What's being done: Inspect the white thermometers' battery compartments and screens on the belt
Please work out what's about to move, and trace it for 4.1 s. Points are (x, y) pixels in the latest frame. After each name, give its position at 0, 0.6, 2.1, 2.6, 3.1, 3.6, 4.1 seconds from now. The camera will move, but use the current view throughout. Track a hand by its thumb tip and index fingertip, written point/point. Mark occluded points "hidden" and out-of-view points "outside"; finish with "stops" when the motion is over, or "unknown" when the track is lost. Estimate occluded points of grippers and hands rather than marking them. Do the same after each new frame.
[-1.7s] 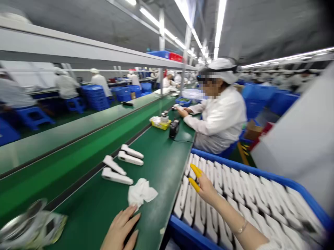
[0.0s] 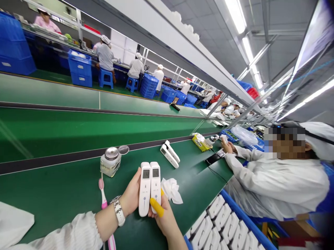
white infrared thermometer: (145, 188) (145, 189) (149, 177) (146, 183) (141, 189) (138, 190) (139, 188)
left hand: (143, 167)/(158, 183) (143, 167)/(157, 172) (140, 165)/(156, 171) unknown
right hand: (152, 197)/(149, 191) (157, 197)/(153, 183) unknown

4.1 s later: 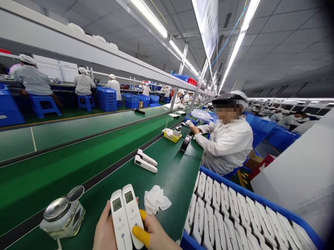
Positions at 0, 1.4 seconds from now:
right hand: (132, 229)/(125, 217) (135, 228)/(132, 215)

